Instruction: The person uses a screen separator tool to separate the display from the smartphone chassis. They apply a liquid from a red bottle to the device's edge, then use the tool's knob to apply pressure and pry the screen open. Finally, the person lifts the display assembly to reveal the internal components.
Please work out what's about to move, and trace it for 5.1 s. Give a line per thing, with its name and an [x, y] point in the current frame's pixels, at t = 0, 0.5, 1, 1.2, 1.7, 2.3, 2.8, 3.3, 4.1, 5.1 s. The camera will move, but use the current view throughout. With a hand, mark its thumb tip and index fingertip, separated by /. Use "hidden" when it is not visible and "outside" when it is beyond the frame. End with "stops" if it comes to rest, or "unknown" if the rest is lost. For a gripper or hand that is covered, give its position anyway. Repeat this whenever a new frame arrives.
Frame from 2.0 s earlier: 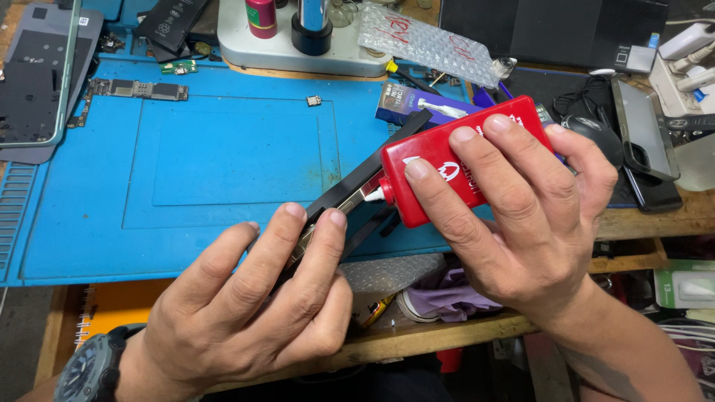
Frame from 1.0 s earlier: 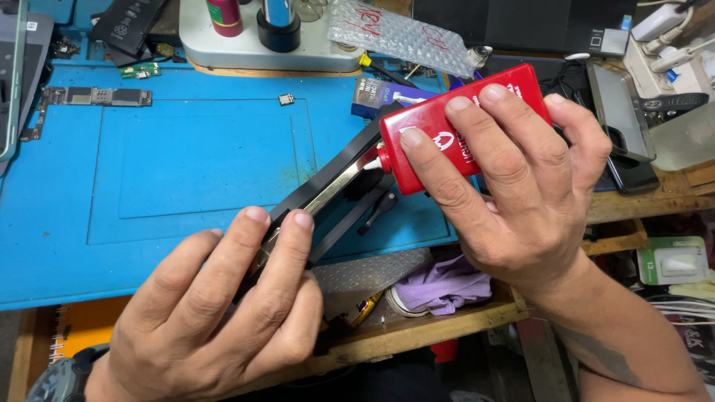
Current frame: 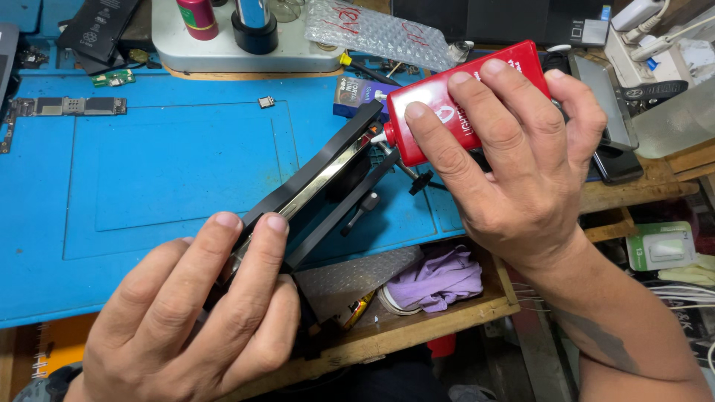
red squeeze bottle with white nozzle: [469, 104] [522, 102] [409, 185] [399, 189] [382, 210] [377, 217] [391, 209] [409, 200] [483, 173] [532, 30]
black iFixes screen separator tool: [315, 199] [240, 169] [228, 173] [243, 186] [249, 191] [249, 193] [251, 192] [249, 191] [243, 189] [238, 187]
black smartphone with gold frame: [308, 192] [247, 195] [240, 211] [248, 218] [251, 222] [251, 223] [253, 222] [250, 222] [247, 220] [238, 221]
left hand: [268, 261]/[274, 276] [232, 227]/[130, 160] [232, 241]/[131, 165] [249, 247]/[139, 169] [259, 254]/[150, 173] [262, 255]/[155, 176] [259, 256]/[154, 175] [256, 253]/[148, 177] [241, 251]/[138, 172] [213, 261]/[142, 153]
right hand: [442, 145]/[415, 109] [496, 125]/[537, 87] [409, 198]/[397, 176] [405, 203]/[378, 189] [387, 230]/[355, 215] [379, 239]/[348, 225] [388, 230]/[359, 218] [402, 220]/[378, 207] [485, 188]/[504, 164] [525, 50]/[555, 12]

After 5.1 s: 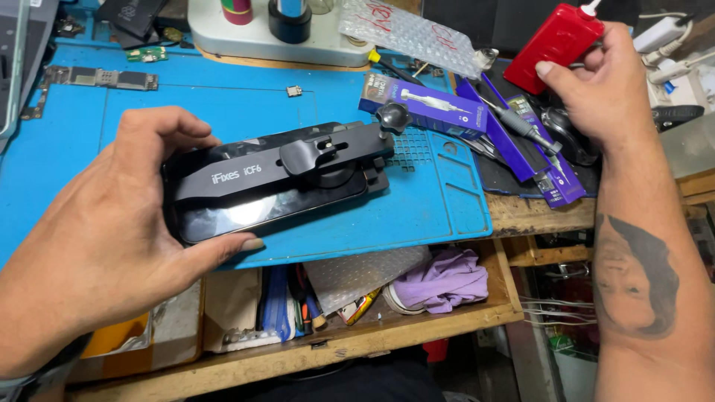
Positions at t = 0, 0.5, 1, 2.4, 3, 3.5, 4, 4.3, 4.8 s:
red squeeze bottle with white nozzle: [554, 49] [562, 51] [562, 51] [536, 56] [529, 53] [538, 54] stops
black iFixes screen separator tool: [275, 171] [259, 147] [258, 157] [261, 186] [258, 186] [262, 179] [264, 183] [263, 179] [260, 179]
black smartphone with gold frame: [271, 203] [260, 182] [256, 195] [256, 220] [253, 220] [258, 212] stops
left hand: [244, 241]/[189, 129] [226, 215]/[167, 118] [219, 233]/[171, 124] [224, 256]/[188, 126] [224, 259]/[187, 122] [232, 252]/[189, 112] [239, 257]/[207, 112] [255, 237]/[220, 124] [262, 237]/[215, 135]
right hand: [545, 68]/[577, 34] [427, 114]/[410, 66] [388, 94]/[353, 74] [510, 90]/[547, 10] [521, 56]/outside [402, 167]/[365, 122] [384, 170]/[382, 119] [358, 161]/[379, 122] [360, 155]/[368, 112]

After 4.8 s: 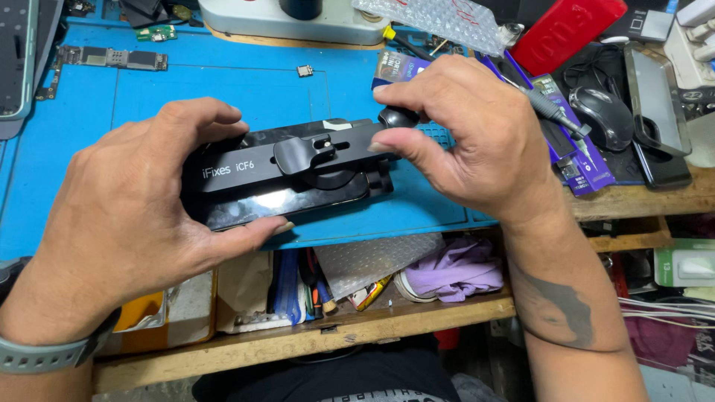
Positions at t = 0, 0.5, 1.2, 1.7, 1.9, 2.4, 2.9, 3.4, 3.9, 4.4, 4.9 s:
black iFixes screen separator tool: [275, 163] [277, 161] [278, 159] [265, 134] [261, 130] [263, 130] [295, 203] [383, 244] [383, 246] [326, 202] [320, 197]
black smartphone with gold frame: [274, 198] [275, 196] [274, 196] [267, 172] [266, 170] [266, 172] [287, 164] [379, 224] [380, 224] [326, 178] [320, 174]
left hand: [277, 223]/[230, 117] [276, 222]/[226, 122] [226, 238]/[180, 86] [212, 215]/[157, 84] [214, 211]/[164, 83] [223, 211]/[170, 82] [220, 255]/[200, 113] [304, 271]/[340, 258] [301, 271]/[346, 255] [220, 196]/[276, 168] [211, 181]/[271, 160]
right hand: [379, 140]/[388, 94] [382, 139]/[391, 94] [390, 139]/[396, 73] [407, 46]/[385, 22] [406, 59]/[378, 20] [410, 73]/[397, 22] [435, 222]/[440, 148] [458, 237]/[494, 222] [448, 241]/[495, 222] [442, 175]/[437, 148] [441, 174]/[437, 152]

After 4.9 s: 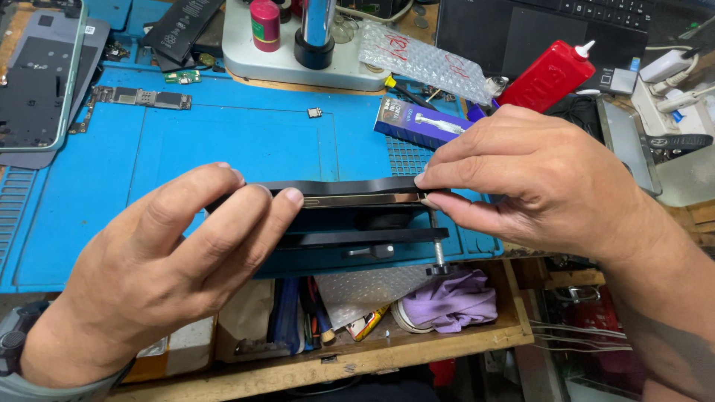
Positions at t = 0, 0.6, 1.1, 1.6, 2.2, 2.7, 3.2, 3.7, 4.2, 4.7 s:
black iFixes screen separator tool: [330, 221] [328, 218] [328, 215] [324, 219] [286, 163] [289, 166] [293, 166] [295, 167] [326, 229] [317, 231]
black smartphone with gold frame: [330, 201] [322, 192] [319, 188] [307, 191] [286, 195] [287, 200] [294, 198] [299, 198] [301, 258] [298, 255]
left hand: [233, 206]/[289, 188] [235, 205]/[285, 181] [238, 205]/[282, 178] [239, 204]/[279, 173] [245, 237]/[222, 141] [240, 248]/[218, 121] [262, 250]/[228, 115] [304, 222]/[272, 122] [291, 280]/[290, 164] [280, 283]/[286, 172]
right hand: [435, 203]/[432, 184] [418, 198]/[412, 178] [394, 195]/[384, 174] [318, 192]/[314, 170] [411, 194]/[429, 179] [352, 198]/[363, 188] [277, 390]/[274, 370] [402, 188]/[412, 160] [420, 259]/[434, 247] [427, 253]/[424, 291]

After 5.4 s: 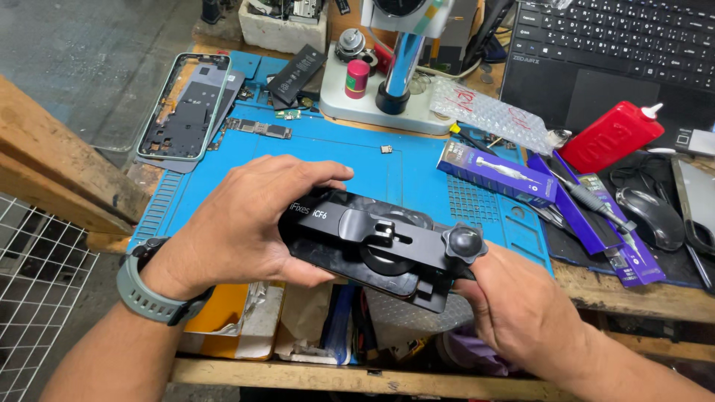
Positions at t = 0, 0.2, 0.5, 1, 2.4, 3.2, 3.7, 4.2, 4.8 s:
black iFixes screen separator tool: [363, 232] [363, 226] [366, 227] [371, 227] [363, 209] [362, 205] [365, 194] [354, 182] [364, 184]
black smartphone with gold frame: [349, 255] [352, 252] [354, 255] [359, 254] [355, 234] [354, 231] [355, 223] [366, 217] [386, 218]
left hand: [329, 281]/[347, 172] [331, 275]/[343, 170] [336, 279]/[346, 175] [337, 274]/[348, 177] [341, 251]/[336, 170] [343, 250]/[336, 166] [348, 247]/[334, 155] [346, 243]/[331, 167] [380, 222]/[394, 155]
right hand: [458, 282]/[459, 258] [459, 275]/[456, 249] [459, 274]/[470, 263] [456, 271]/[467, 258] [445, 244]/[458, 230] [465, 218]/[461, 195] [410, 266]/[511, 118] [369, 246]/[399, 142] [370, 245]/[398, 148]

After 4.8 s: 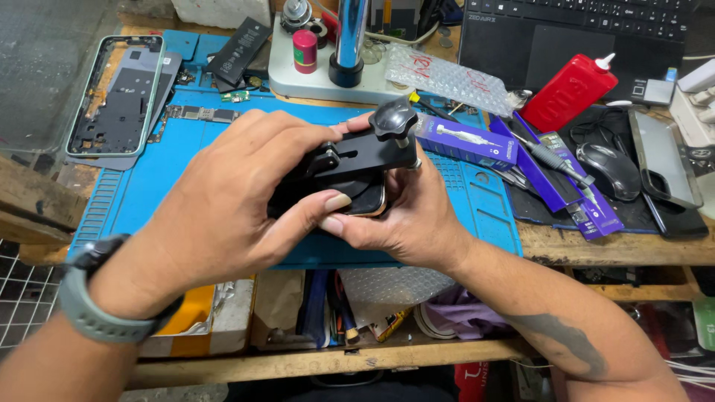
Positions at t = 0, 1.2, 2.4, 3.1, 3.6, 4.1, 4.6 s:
black iFixes screen separator tool: [318, 165] [321, 160] [346, 169] [322, 156] [233, 191] [323, 204] [253, 121]
black smartphone with gold frame: [346, 199] [343, 200] [358, 196] [358, 200] [386, 145] [669, 184] [448, 207]
left hand: [337, 202]/[343, 131] [340, 194]/[351, 129] [378, 145]/[307, 156] [334, 193]/[313, 140] [55, 102]/[128, 88] [339, 254]/[317, 160] [255, 184]/[219, 120]
right hand: [332, 226]/[352, 126] [332, 225]/[347, 128] [326, 231]/[346, 130] [333, 225]/[345, 133] [418, 200]/[451, 102] [702, 256]/outside [469, 257]/[506, 165]

